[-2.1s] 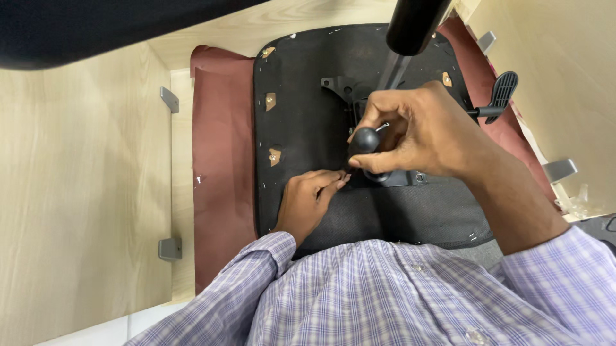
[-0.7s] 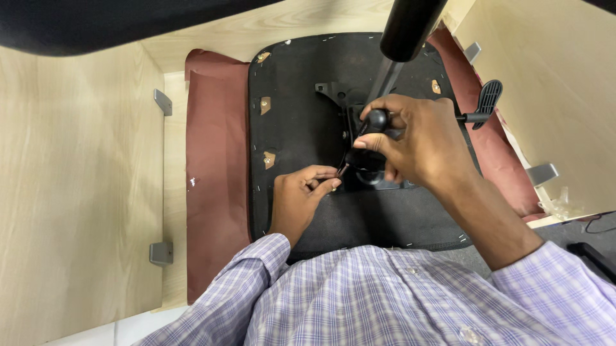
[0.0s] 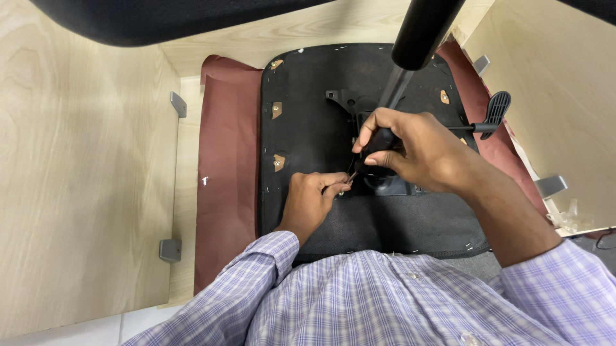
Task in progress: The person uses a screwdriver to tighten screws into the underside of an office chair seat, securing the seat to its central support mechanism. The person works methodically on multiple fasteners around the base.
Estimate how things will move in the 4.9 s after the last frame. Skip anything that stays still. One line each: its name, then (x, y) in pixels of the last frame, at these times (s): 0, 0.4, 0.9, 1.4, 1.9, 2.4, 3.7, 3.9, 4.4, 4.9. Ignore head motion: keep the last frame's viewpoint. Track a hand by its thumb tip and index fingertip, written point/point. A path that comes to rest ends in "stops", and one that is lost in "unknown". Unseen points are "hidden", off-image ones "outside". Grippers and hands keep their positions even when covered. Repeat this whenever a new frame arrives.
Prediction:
black-handled screwdriver: (370, 154) (374, 153) (374, 168) (368, 166) (371, 172) (366, 172) (369, 167) (363, 167) (356, 166) (362, 162)
left hand: (348, 183)/(349, 177) (346, 187)/(345, 177) (347, 192)/(344, 182) (346, 192)/(343, 180) (345, 191)/(342, 180) (346, 190)/(341, 179) (339, 180)/(329, 178) (329, 179)/(325, 181) (329, 186)/(327, 183) (327, 187)/(326, 185)
right hand: (369, 162)/(363, 147) (365, 147)/(384, 134) (354, 178)/(346, 155) (370, 164)/(390, 164) (386, 185)/(361, 171) (376, 171)/(371, 163) (374, 178)/(384, 158) (375, 179)/(387, 154) (349, 167)/(373, 148) (374, 171)/(358, 158)

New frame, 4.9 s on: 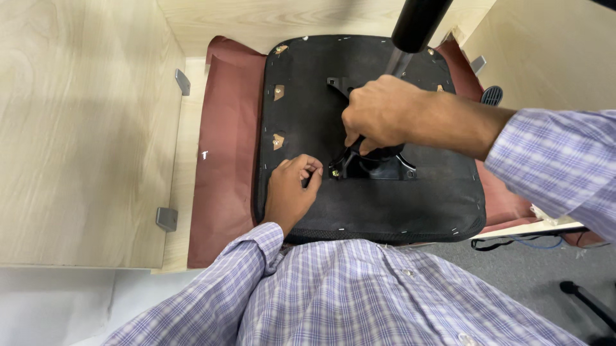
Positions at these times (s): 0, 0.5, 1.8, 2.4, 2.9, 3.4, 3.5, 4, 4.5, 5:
black-handled screwdriver: (354, 147) (352, 141) (356, 143) (355, 143) (354, 143) (352, 153) (352, 153) (346, 162) (350, 153) (354, 152)
right hand: (366, 156)/(351, 144) (363, 147)/(351, 133) (364, 152)/(357, 135) (366, 151)/(357, 136) (365, 153)/(356, 136) (354, 154)/(367, 144) (352, 155)/(376, 144) (352, 162)/(353, 140) (358, 161)/(368, 136) (355, 164)/(388, 154)

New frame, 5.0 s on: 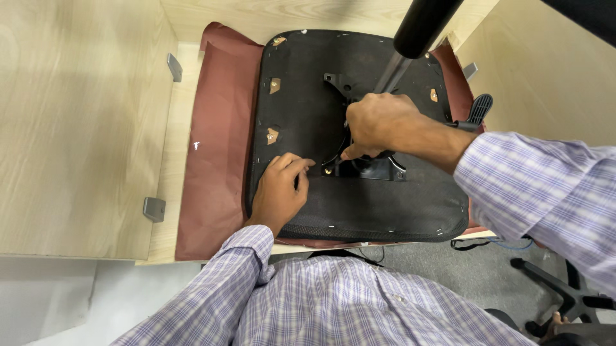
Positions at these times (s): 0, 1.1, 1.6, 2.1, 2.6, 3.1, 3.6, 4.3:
right hand: (346, 161)/(378, 154) (341, 151)/(361, 139) (353, 165)/(357, 139) (357, 161)/(354, 139) (354, 160)/(351, 137) (355, 160)/(353, 138) (346, 159)/(362, 143) (361, 153)/(372, 148)

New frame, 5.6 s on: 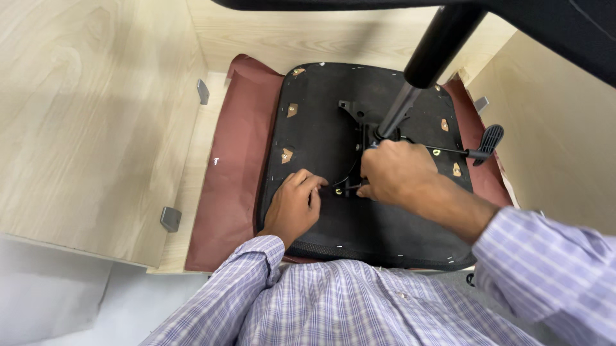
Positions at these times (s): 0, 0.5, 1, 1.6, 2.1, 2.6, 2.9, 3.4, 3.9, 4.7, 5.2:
black-handled screwdriver: (362, 185) (448, 200) (421, 218) (462, 205) (477, 211) (493, 204) (531, 168) (471, 82) (469, 110) (479, 144) (509, 169)
black office chair seat with support mechanism: (368, 160) (368, 160) (363, 160) (361, 162) (378, 158) (387, 165) (397, 165) (382, 157) (377, 142) (388, 159) (400, 159)
left hand: (315, 189)/(324, 184) (322, 180)/(326, 166) (388, 181)/(384, 139) (383, 183)/(377, 140) (368, 198)/(351, 162) (363, 193)/(347, 173) (359, 222)/(332, 205) (360, 218)/(294, 216) (354, 214)/(284, 233) (339, 213)/(300, 243) (325, 194)/(284, 208)
right hand: (361, 195)/(368, 178) (432, 201)/(447, 219) (415, 231)/(422, 230) (446, 219)/(463, 231) (439, 227)/(464, 237) (478, 211)/(484, 217) (524, 190)/(537, 193) (452, 91)/(461, 96) (437, 93)/(447, 100) (451, 125)/(459, 130) (477, 149)/(491, 154)

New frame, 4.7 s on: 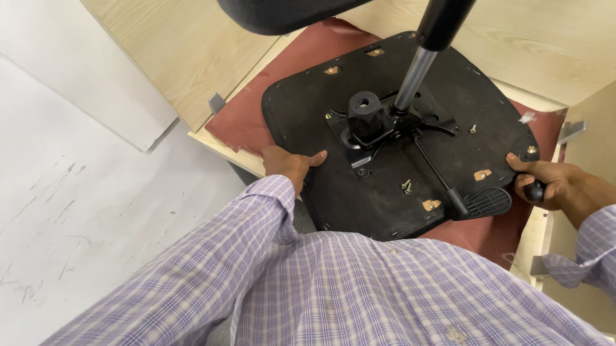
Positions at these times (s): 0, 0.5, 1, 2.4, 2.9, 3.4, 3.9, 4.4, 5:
black-handled screwdriver: (534, 188) (551, 228) (564, 201) (494, 274) (435, 173) (387, 144) (386, 129) (373, 145) (378, 150)
black office chair seat with support mechanism: (397, 136) (405, 139) (398, 136) (393, 122) (364, 110) stops
brass screw: (408, 185) (408, 185) (408, 185) (408, 185) (360, 152) (346, 129) (351, 129) stops
left hand: (325, 156)/(288, 166) (325, 138)/(292, 136) (310, 143)/(287, 158) (336, 76)/(320, 85) (352, 153)/(356, 140) (341, 127)/(338, 123) (336, 119)/(350, 117) (343, 125)/(350, 116) (346, 123)/(352, 115)
right hand: (511, 154)/(520, 165) (525, 190)/(540, 204) (526, 169)/(551, 189) (483, 222)/(486, 251) (418, 171)/(426, 171) (369, 142)/(374, 147) (371, 127)/(375, 129) (360, 147)/(369, 148) (363, 154)/(370, 153)

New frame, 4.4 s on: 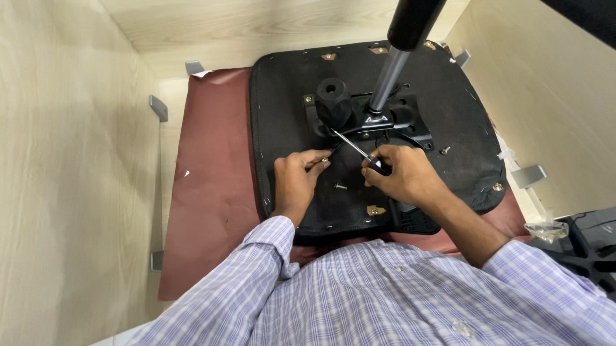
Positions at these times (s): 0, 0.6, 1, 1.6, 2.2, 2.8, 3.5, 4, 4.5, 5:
black-handled screwdriver: (373, 161) (379, 163) (384, 164) (383, 162) (367, 188) (380, 181) (381, 182) (378, 179) (385, 175) (376, 180)
left hand: (328, 162)/(328, 150) (328, 158)/(328, 148) (319, 151)/(319, 142) (327, 157)/(323, 152) (326, 153)/(326, 148) (321, 155)/(322, 149) (322, 164)/(323, 156) (323, 156)/(325, 151) (323, 159)/(325, 154) (327, 163)/(318, 143)
right hand: (366, 172)/(368, 167) (371, 175)/(371, 169) (374, 174)/(374, 170) (375, 173)/(375, 169) (357, 197)/(373, 196) (364, 190)/(379, 197) (365, 190)/(378, 200) (363, 188)/(376, 198) (370, 183)/(385, 193) (375, 196)/(373, 188)

